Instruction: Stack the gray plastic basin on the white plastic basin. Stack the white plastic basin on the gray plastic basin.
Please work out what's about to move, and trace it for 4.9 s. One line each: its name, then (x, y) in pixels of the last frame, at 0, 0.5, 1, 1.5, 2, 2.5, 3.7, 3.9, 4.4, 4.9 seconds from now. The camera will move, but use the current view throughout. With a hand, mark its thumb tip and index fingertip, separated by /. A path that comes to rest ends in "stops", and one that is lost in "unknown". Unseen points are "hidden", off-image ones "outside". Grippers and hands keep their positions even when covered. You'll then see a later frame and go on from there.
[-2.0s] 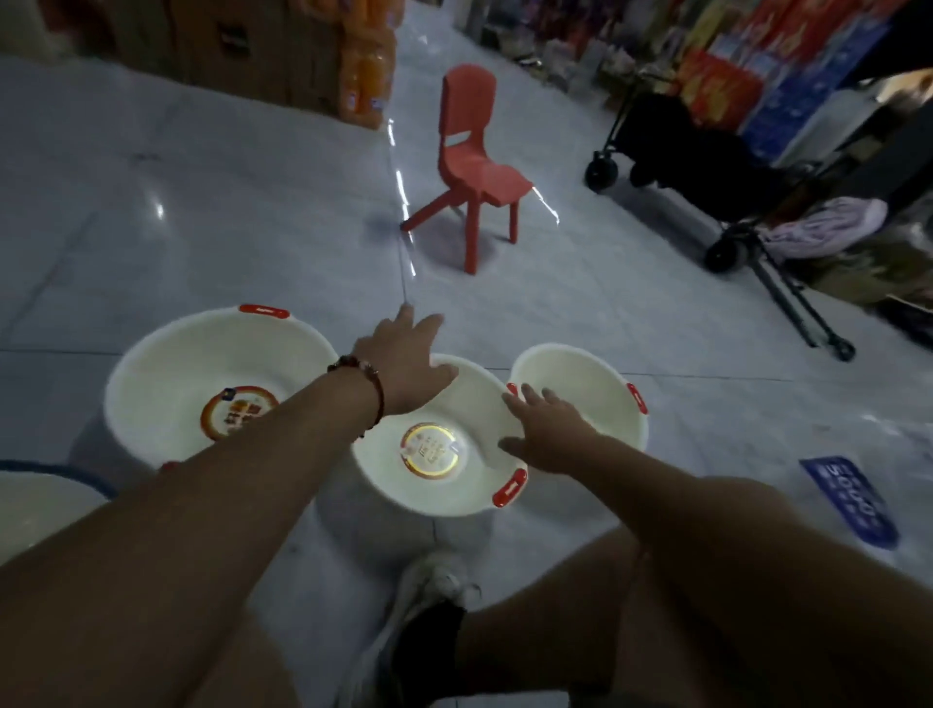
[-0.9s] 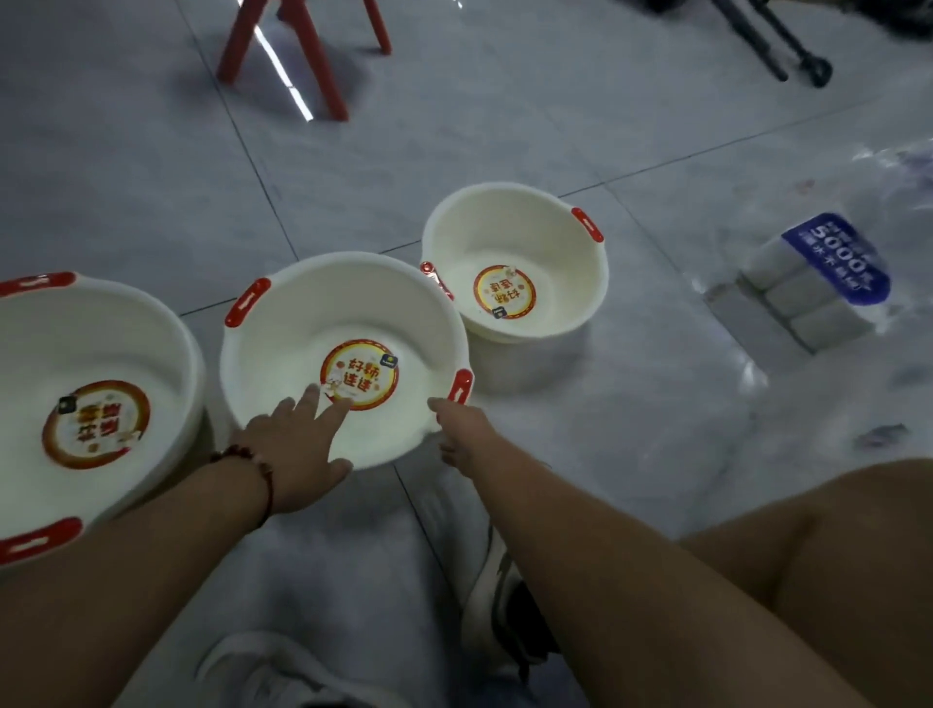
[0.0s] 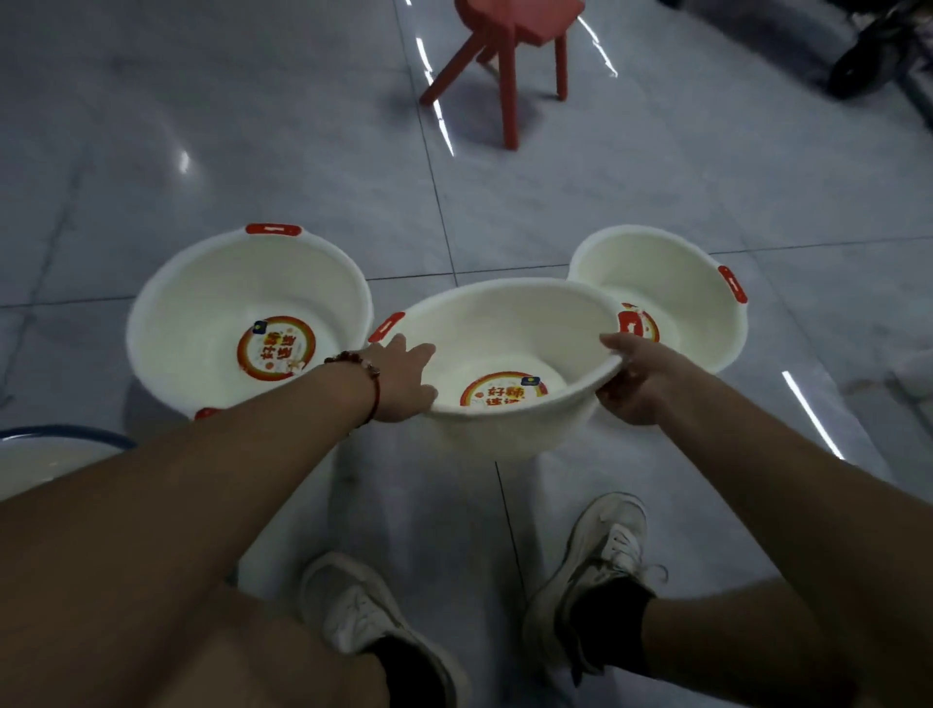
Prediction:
white plastic basin with red handles: (499, 365) (405, 281) (203, 291) (309, 339) (334, 354) (318, 335) stops
white plastic basin with red handles: (663, 296) (663, 296) (663, 296) (663, 296) (663, 296) (663, 296) (663, 296) (660, 290) (654, 310) (651, 311)
left hand: (437, 389)/(431, 338) (269, 341)/(272, 342) (118, 360)/(113, 356) (246, 412)/(237, 417) (275, 432)/(254, 432) (424, 353)/(410, 307) (531, 322)/(521, 297) (533, 322)/(522, 299) (544, 323)/(531, 299) (545, 323)/(531, 300)
right hand: (585, 339)/(589, 355) (501, 236)/(505, 252) (310, 283)/(307, 281) (406, 350)/(411, 349) (424, 386)/(434, 341) (509, 337)/(523, 291) (611, 364)/(629, 342) (614, 371)/(627, 361) (627, 376)/(638, 379) (659, 361)/(661, 383)

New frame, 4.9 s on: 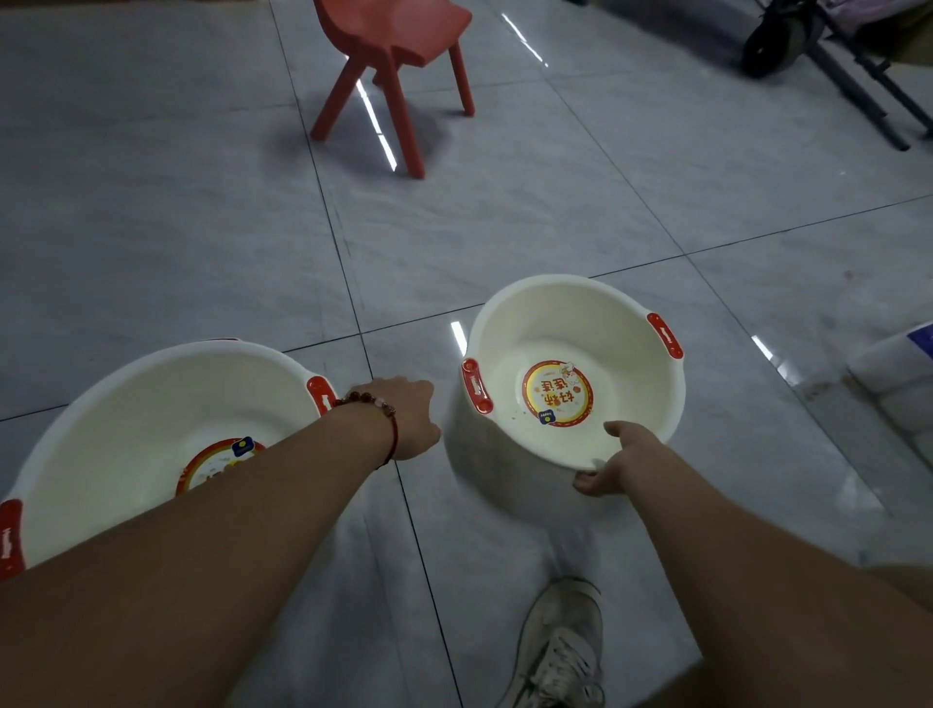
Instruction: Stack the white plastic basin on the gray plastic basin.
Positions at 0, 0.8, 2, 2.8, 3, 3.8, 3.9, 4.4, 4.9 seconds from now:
white plastic basin with red handles: (573, 372) (566, 381) (173, 445) (188, 490) (189, 495) (164, 420) (164, 420) (164, 420) hidden
left hand: (438, 419)/(425, 385) (425, 442)/(412, 391) outside (92, 627)/(70, 589) (101, 637)/(76, 612) outside unknown
right hand: (592, 428)/(599, 448) (606, 416)/(608, 432) (310, 441)/(343, 422) (302, 487)/(321, 465) (302, 478)/(320, 460) outside unknown

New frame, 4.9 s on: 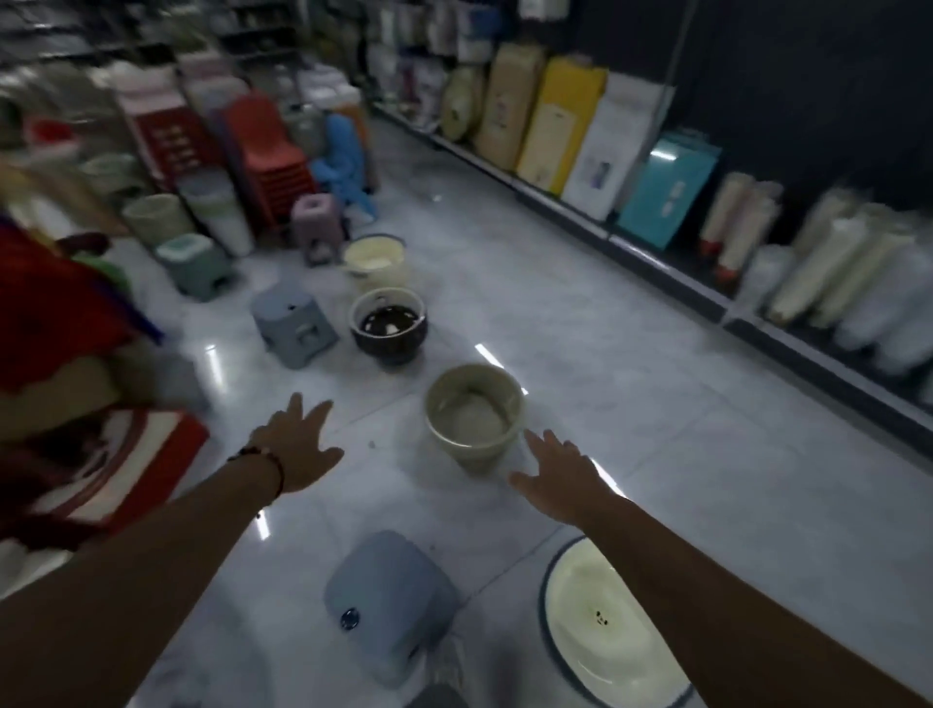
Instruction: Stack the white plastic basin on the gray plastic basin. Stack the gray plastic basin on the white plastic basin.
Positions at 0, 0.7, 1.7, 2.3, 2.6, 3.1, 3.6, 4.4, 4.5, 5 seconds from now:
gray plastic basin: (475, 413) (475, 413) (475, 413) (475, 413) (475, 413) (469, 409) (467, 389) (460, 160) (467, 138) (520, 67)
left hand: (343, 446)/(325, 395) (357, 415)/(346, 375) (447, 314)/(440, 298) (434, 318)/(432, 309) (433, 355)/(431, 347) (433, 418)/(420, 425) (426, 386)/(428, 396) (403, 130)/(404, 157) (406, 97)/(408, 132) (455, 9)/(453, 44)
right hand: (506, 470)/(525, 427) (421, 420)/(441, 391) (494, 304)/(506, 298) (477, 309)/(489, 302) (484, 347)/(490, 341) (502, 411)/(508, 417) (502, 371)/(502, 377) (511, 113)/(520, 133) (517, 85)/(532, 110) (583, 9)/(603, 34)

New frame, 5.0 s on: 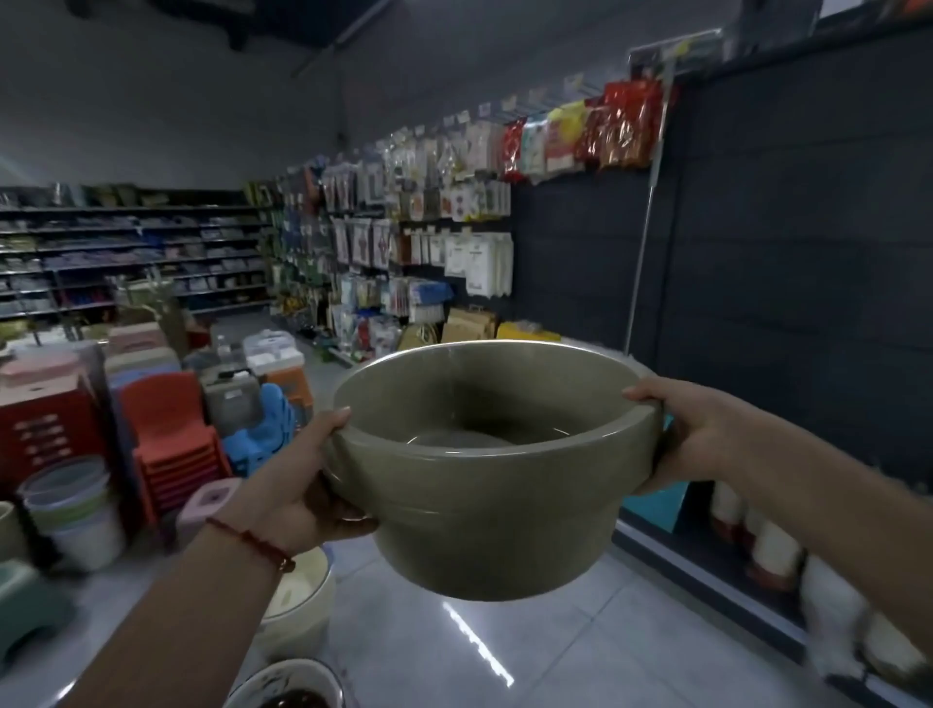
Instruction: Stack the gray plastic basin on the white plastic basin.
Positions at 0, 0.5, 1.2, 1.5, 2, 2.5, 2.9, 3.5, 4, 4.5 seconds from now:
gray plastic basin: (493, 455) (549, 427) (457, 415) (444, 405) (460, 396) (478, 363) (455, 356) (406, 348) (405, 339) (410, 337)
left hand: (363, 413)/(368, 443) (433, 379)/(429, 416) (362, 375)/(373, 409) (359, 360)/(365, 388) (389, 350)/(387, 378) (425, 326)/(419, 353) (406, 327)/(407, 346) (361, 324)/(364, 343) (370, 316)/(365, 332) (380, 322)/(374, 333)
right hand: (609, 409)/(634, 418) (673, 356)/(672, 369) (519, 356)/(534, 370) (499, 355)/(513, 371) (512, 350)/(525, 371) (526, 320)/(531, 329) (499, 314)/(503, 321) (439, 309)/(444, 317) (435, 308)/(438, 315) (435, 310)/(436, 315)

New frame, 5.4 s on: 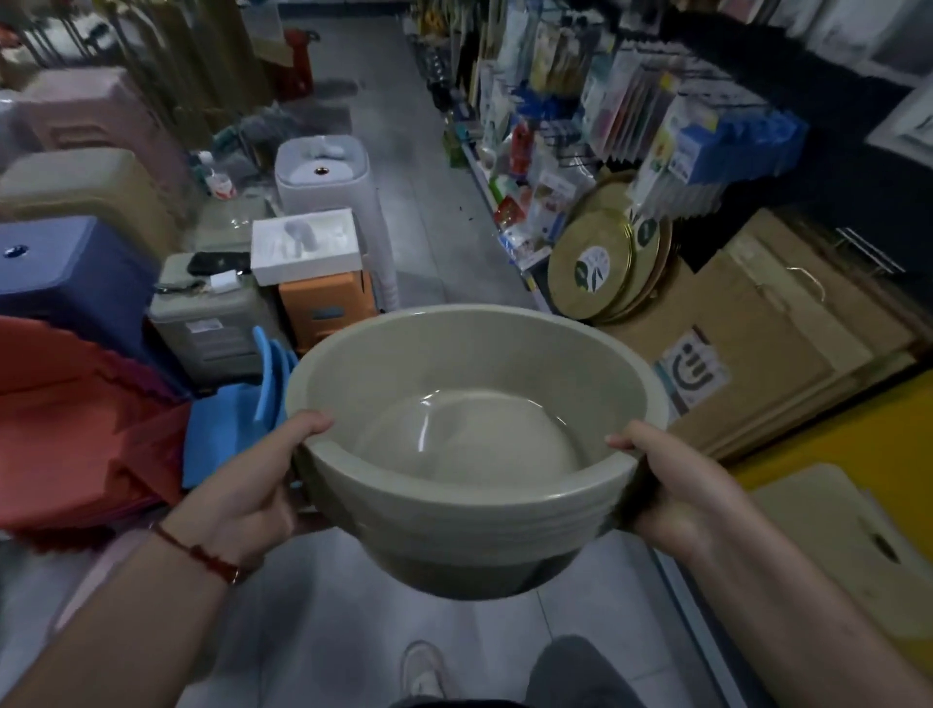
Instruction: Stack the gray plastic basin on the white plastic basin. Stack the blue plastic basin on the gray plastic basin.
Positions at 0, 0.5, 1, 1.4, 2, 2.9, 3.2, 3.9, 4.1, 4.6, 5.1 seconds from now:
gray plastic basin: (475, 438) (533, 288) (529, 191) (473, 147) (449, 91) (441, 25) (419, 20) (395, 6) (386, 2) (334, 18) (301, 84)
left hand: (339, 417)/(345, 431) (431, 283)/(426, 303) (444, 209)/(443, 230) (406, 159)/(407, 180) (395, 96)/(398, 109) (388, 35)/(394, 51) (373, 23)/(379, 39) (356, 16)/(358, 32) (349, 13)/(347, 38) (308, 38)/(315, 39) (298, 108)/(301, 114)
right hand: (600, 440)/(591, 425) (613, 295)/(610, 288) (594, 186)/(586, 190) (528, 139)/(527, 140) (499, 95)/(498, 98) (477, 12)/(475, 28) (453, 10)/(454, 25) (422, 4)/(423, 9) outside/(410, 3) (351, 17)/(355, 28) (324, 82)/(322, 82)

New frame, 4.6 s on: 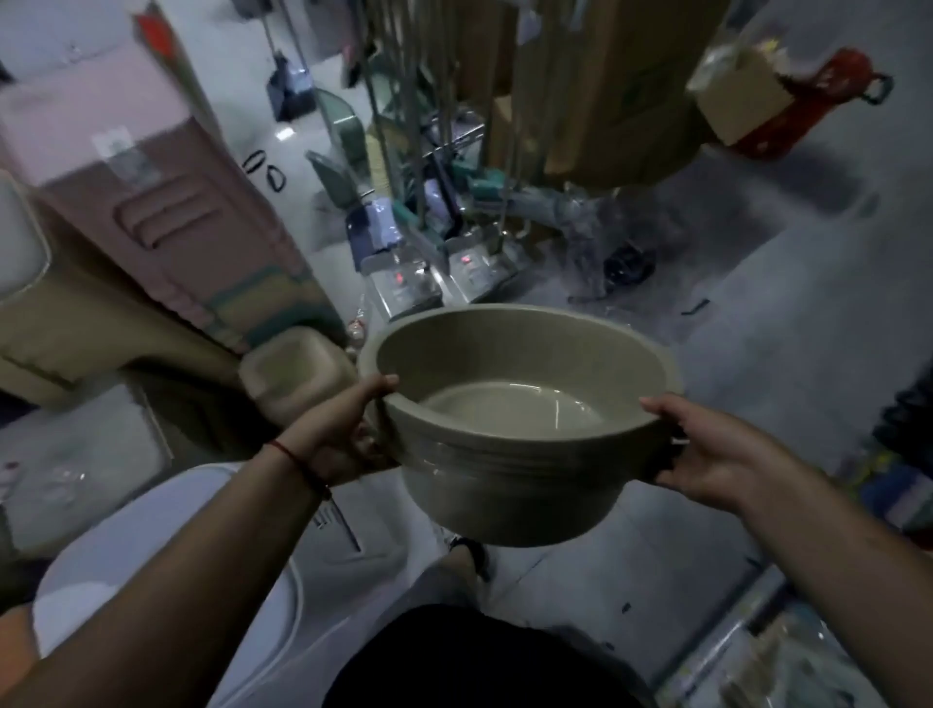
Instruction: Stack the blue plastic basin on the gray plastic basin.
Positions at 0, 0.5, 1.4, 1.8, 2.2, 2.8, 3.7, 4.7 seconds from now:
gray plastic basin: (519, 412) (437, 346) (438, 428) (439, 435) (431, 422) hidden hidden hidden
left hand: (404, 383)/(403, 407) (370, 385)/(375, 392) (428, 496)/(423, 485) (424, 497)/(422, 499) (385, 413)/(362, 425) outside unknown
right hand: (630, 406)/(631, 409) (515, 356)/(512, 353) (503, 434)/(499, 424) (495, 431)/(504, 432) (425, 377)/(435, 364) outside unknown

